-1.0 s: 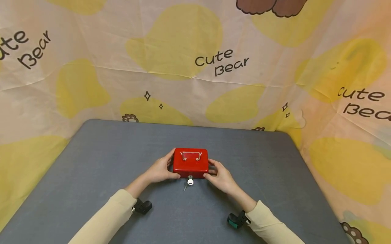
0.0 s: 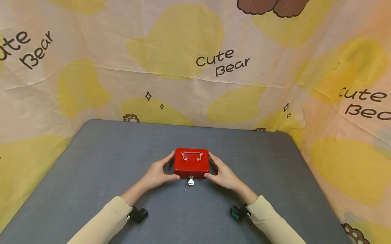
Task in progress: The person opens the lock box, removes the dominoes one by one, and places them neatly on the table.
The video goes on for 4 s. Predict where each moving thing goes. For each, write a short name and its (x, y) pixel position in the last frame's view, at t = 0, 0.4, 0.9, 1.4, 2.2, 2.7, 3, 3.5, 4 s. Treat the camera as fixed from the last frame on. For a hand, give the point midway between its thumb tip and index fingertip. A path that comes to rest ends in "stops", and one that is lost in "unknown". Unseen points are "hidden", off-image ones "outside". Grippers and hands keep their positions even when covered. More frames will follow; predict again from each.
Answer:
left hand: (174, 164) (176, 163) (176, 163) (176, 162) (175, 159) stops

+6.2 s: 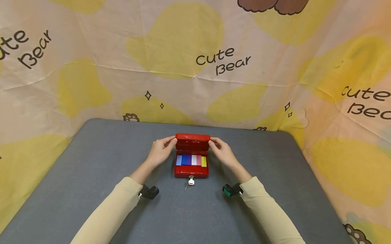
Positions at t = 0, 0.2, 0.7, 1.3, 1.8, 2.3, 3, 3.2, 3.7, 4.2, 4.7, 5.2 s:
left hand: (174, 138) (174, 137) (174, 136) (174, 135) (174, 135) (174, 136) (170, 145) (171, 150) (173, 160) (176, 161) stops

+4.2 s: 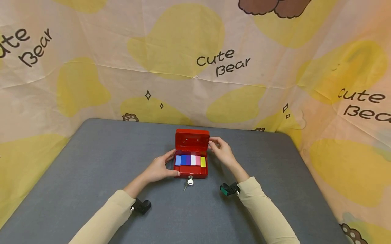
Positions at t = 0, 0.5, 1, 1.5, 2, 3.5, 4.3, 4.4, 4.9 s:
right hand: (207, 141) (207, 140) (206, 141) (209, 140) (208, 141) (183, 155) (176, 159) stops

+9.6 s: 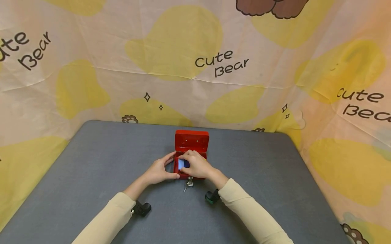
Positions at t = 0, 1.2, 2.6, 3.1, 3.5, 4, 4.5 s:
light blue domino: (181, 164) (201, 157) (218, 156) stops
right hand: (177, 164) (198, 158) (214, 156) stops

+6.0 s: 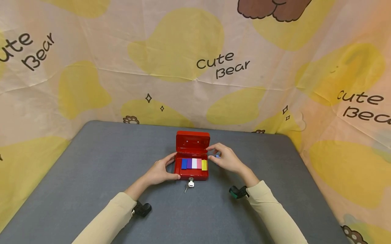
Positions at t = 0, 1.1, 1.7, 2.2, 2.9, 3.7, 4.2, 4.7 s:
right hand: (206, 154) (187, 160) (182, 162) (180, 163) stops

